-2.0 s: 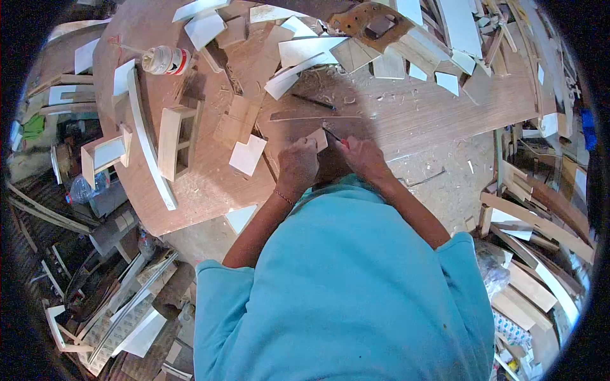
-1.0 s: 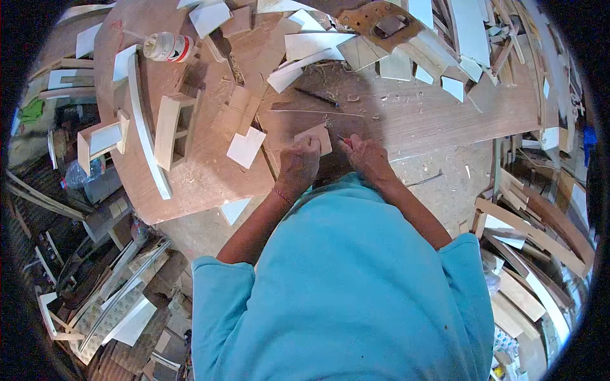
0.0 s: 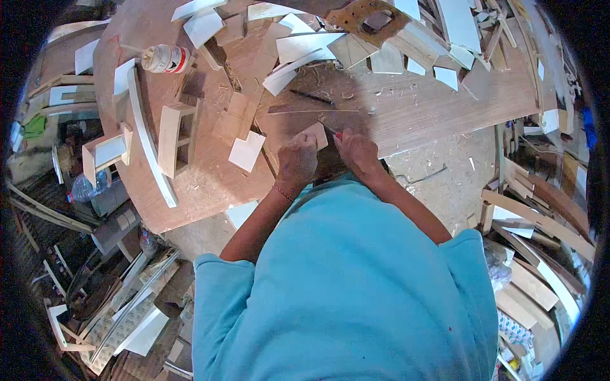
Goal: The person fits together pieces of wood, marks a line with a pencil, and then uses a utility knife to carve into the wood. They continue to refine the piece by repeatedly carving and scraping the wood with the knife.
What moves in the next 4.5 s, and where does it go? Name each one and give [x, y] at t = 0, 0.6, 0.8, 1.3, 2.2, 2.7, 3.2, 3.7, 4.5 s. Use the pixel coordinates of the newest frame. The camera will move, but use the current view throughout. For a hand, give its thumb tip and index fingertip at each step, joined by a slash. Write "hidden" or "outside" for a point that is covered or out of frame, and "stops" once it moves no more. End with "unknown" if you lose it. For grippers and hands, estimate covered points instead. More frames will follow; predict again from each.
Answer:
left hand: [308, 150]/[308, 144] [310, 149]/[310, 144] [312, 150]/[311, 144] [310, 145]/[306, 133] [312, 147]/[306, 133] [310, 142]/[307, 133] [310, 141]/[305, 135] [304, 139]/[306, 127] [301, 136]/[303, 126]
right hand: [335, 139]/[346, 140] [334, 139]/[345, 139] [334, 136]/[346, 139] [335, 139]/[345, 143] [328, 133]/[338, 135] [331, 133]/[341, 137] [335, 137]/[344, 140] [331, 135]/[341, 138] [329, 134]/[335, 134]

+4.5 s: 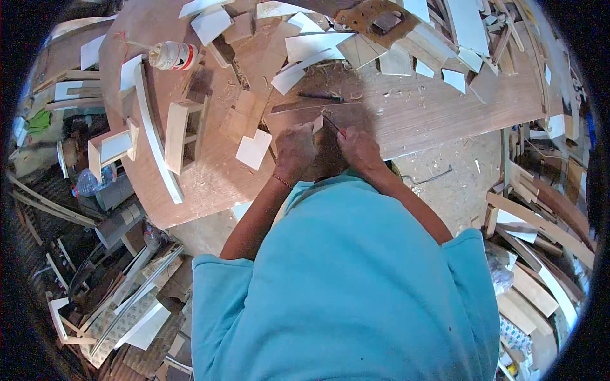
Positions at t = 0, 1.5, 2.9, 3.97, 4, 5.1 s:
small square plywood piece: [316, 127] [301, 144] [320, 142] stops
red utility knife: [341, 132] [350, 112] [345, 132] [340, 131] stops
left hand: [309, 136]/[311, 126] [315, 157]/[302, 139] [318, 152]/[317, 147] [319, 150]/[316, 143] [320, 150]/[316, 142] [317, 144]/[314, 138]
right hand: [337, 134]/[343, 134] [342, 116]/[355, 100] [349, 137]/[350, 130] [343, 136]/[351, 132] [344, 137]/[352, 133] [340, 137]/[345, 135]

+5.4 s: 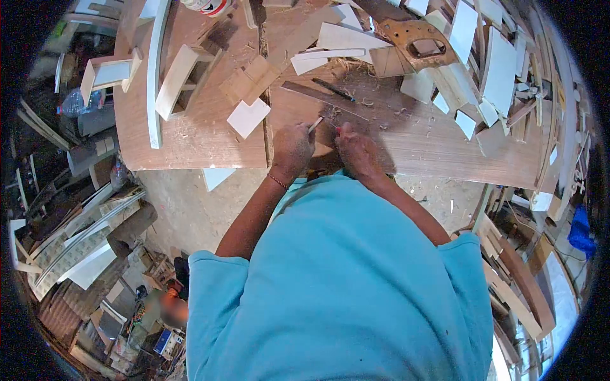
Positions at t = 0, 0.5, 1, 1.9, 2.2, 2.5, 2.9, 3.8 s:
small square plywood piece: [314, 127] [314, 128] [314, 128] [309, 132] [301, 130] [303, 134] [295, 141] [318, 131]
red utility knife: [338, 131] [342, 130] [341, 130] [353, 120] [355, 131] [359, 128] [344, 125] [348, 140]
left hand: [311, 133]/[311, 131] [315, 129]/[312, 129] [312, 131]/[307, 131] [308, 141]/[305, 130] [314, 152]/[314, 127] [319, 157]/[319, 134] [309, 161]/[306, 137] [314, 140]/[310, 137]
right hand: [341, 136]/[344, 137] [343, 135]/[349, 136] [342, 134]/[348, 134] [349, 126]/[352, 125] [343, 109]/[337, 118] [351, 106]/[344, 113] [336, 104]/[325, 107] [347, 147]/[357, 145]

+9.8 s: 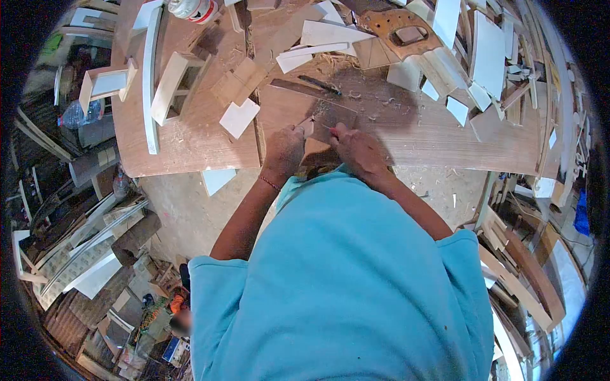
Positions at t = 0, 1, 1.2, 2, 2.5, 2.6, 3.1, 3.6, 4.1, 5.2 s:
red utility knife: [334, 131] [331, 126] [331, 130] [329, 130] [331, 132] [330, 131] [329, 130] [322, 125] [327, 125] [338, 138]
right hand: [332, 138]/[342, 134] [329, 134]/[337, 130] [330, 137]/[338, 136] [330, 138]/[339, 136] [326, 136]/[337, 133] [328, 140]/[339, 136] [329, 139]/[339, 136] [322, 130]/[331, 127] [326, 134]/[335, 130] [336, 144]/[344, 138]

